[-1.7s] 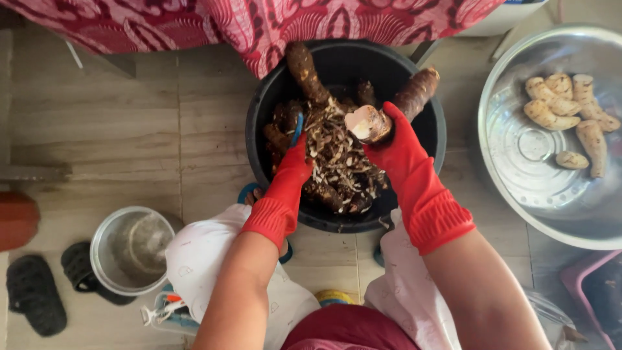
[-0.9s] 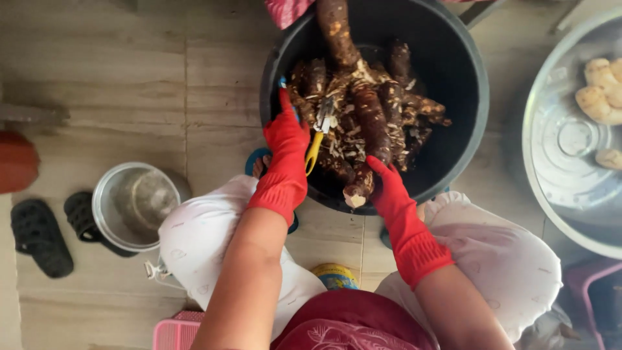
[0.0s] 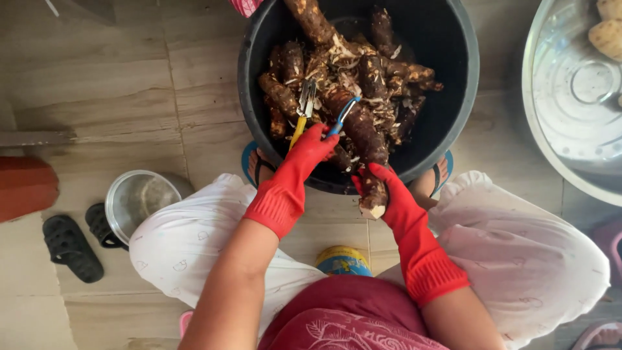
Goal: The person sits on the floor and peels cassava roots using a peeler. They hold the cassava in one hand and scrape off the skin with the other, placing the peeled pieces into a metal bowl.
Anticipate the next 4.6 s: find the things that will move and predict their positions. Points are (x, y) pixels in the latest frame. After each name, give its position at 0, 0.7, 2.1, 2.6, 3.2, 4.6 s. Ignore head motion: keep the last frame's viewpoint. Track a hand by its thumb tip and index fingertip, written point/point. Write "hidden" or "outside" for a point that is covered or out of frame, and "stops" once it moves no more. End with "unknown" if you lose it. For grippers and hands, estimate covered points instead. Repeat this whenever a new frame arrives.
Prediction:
blue peeler: (341, 119) (315, 88) (350, 123) (356, 112) (348, 110) (356, 130)
left hand: (338, 135)/(330, 132) (316, 99)/(303, 96) (338, 139)/(328, 138) (348, 130)/(335, 131) (342, 130)/(329, 130) (342, 144)/(332, 138)
right hand: (368, 166)/(375, 160) (371, 161)/(386, 154) (359, 164)/(383, 147) (346, 162)/(381, 144) (343, 168)/(379, 147) (353, 168)/(386, 138)

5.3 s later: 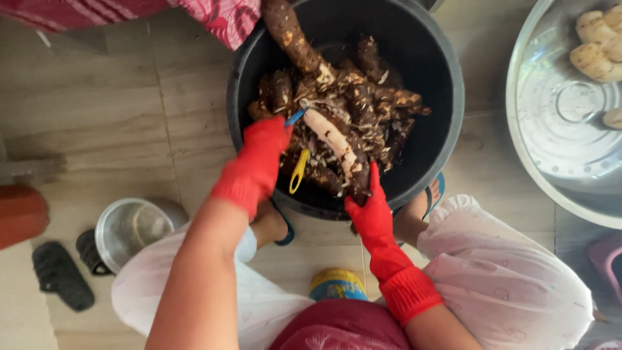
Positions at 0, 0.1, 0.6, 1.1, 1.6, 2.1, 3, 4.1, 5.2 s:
long curved cassava root: (352, 163) (353, 163) (351, 164) (349, 163) (349, 163) (345, 167) (346, 166) (347, 165) (341, 170)
blue peeler: (294, 118) (302, 107) (296, 115) (340, 153) (335, 137) (319, 130) (294, 116) (314, 132) (315, 141)
left hand: (293, 125)/(282, 126) (298, 117)/(289, 121) (294, 122)/(283, 124) (328, 168)/(319, 163) (327, 152)/(314, 151) (312, 135)/(307, 131) (292, 127)/(280, 132) (308, 141)/(301, 142) (309, 148)/(298, 147)
right hand: (347, 203)/(375, 165) (345, 203)/(374, 166) (350, 199)/(370, 163) (345, 194)/(362, 161) (344, 194)/(362, 160) (345, 196)/(361, 160) (339, 190)/(356, 156) (342, 189)/(358, 157) (341, 196)/(355, 160)

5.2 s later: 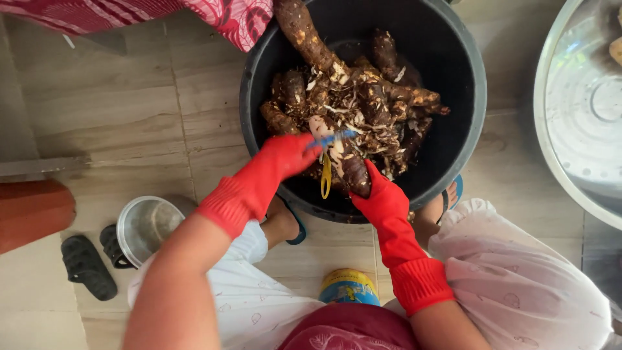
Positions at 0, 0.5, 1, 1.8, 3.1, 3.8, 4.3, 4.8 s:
long curved cassava root: (354, 171) (350, 172) (348, 173) (343, 175) (330, 178) (337, 203) stops
blue peeler: (327, 141) (320, 136) (327, 156) (300, 115) (315, 190) (303, 171) (306, 74) (371, 92)
left hand: (321, 148)/(310, 147) (314, 143)/(308, 141) (318, 163)/(309, 161) (299, 120)/(290, 114) (341, 198)/(328, 192) (326, 176)/(323, 173) (317, 132)/(311, 93) (352, 133)/(350, 98)
right hand: (353, 197)/(368, 161) (350, 198)/(365, 162) (347, 200)/(363, 163) (347, 202)/(362, 165) (345, 226)/(352, 191) (384, 173)/(374, 165) (520, 73)/(467, 56) (583, 34)/outside

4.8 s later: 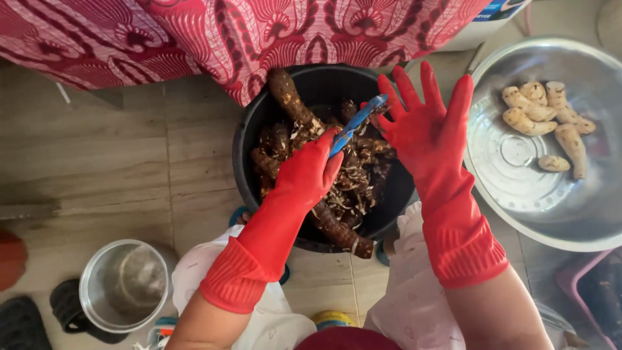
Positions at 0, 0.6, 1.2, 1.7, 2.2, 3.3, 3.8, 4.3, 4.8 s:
long curved cassava root: (328, 224) (328, 224) (328, 224) (328, 224) (328, 224) (328, 224) (328, 224) (328, 224) (319, 212)
blue peeler: (352, 126) (349, 114) (343, 107) (346, 93) (349, 104) (368, 130) (291, 105) (304, 116) (302, 163)
left hand: (340, 155)/(336, 133) (339, 142)/(335, 120) (332, 140)/(329, 121) (337, 132)/(327, 96) (339, 139)/(336, 113) (357, 162)/(352, 138) (323, 123)/(327, 120) (331, 137)/(333, 127) (300, 179)/(292, 175)
right hand: (466, 80)/(423, 66) (448, 81)/(405, 66) (427, 84)/(377, 72) (433, 83)/(375, 67) (421, 93)/(355, 86) (386, 97)/(413, 70) (368, 100)/(384, 76) (348, 116)/(350, 98) (315, 234)/(330, 208)

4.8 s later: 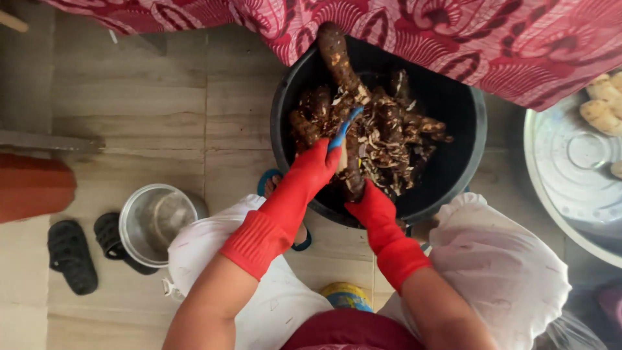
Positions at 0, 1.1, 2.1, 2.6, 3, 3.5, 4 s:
long curved cassava root: (354, 184) (358, 168) (355, 176) (355, 175) (355, 177) (368, 175) (369, 173)
blue peeler: (343, 129) (326, 126) (341, 149) (344, 164) (303, 122) (344, 161) (353, 162)
left hand: (339, 145)/(330, 141) (318, 142)/(310, 145) (326, 156)/(318, 160) (327, 170)/(321, 168) (301, 135)/(290, 133) (330, 170)/(322, 170) (337, 171)/(328, 169)
right hand: (344, 205)/(363, 181) (360, 195)/(362, 165) (362, 198)/(363, 172) (362, 197)/(363, 169) (365, 203)/(364, 167) (380, 198)/(379, 170) (380, 197)/(380, 169)

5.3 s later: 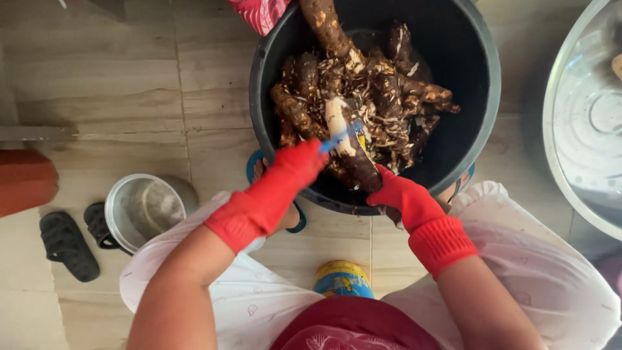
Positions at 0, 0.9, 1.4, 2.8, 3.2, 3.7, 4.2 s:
long curved cassava root: (360, 166) (362, 163) (365, 164) (367, 161) (354, 168) (363, 111) (381, 123)
blue peeler: (336, 139) (335, 125) (346, 143) (328, 112) (299, 100) (339, 80) (387, 90)
left hand: (326, 155)/(314, 155) (321, 134)/(311, 131) (331, 158)/(323, 152) (318, 120)/(311, 115) (310, 114)/(305, 119) (360, 150)/(340, 90) (376, 143)/(380, 90)
right hand: (365, 209)/(376, 170) (376, 198)/(386, 161) (377, 200)/(387, 163) (401, 216)/(393, 159) (356, 206)/(365, 180) (355, 151)/(356, 113) (413, 120)/(426, 108)

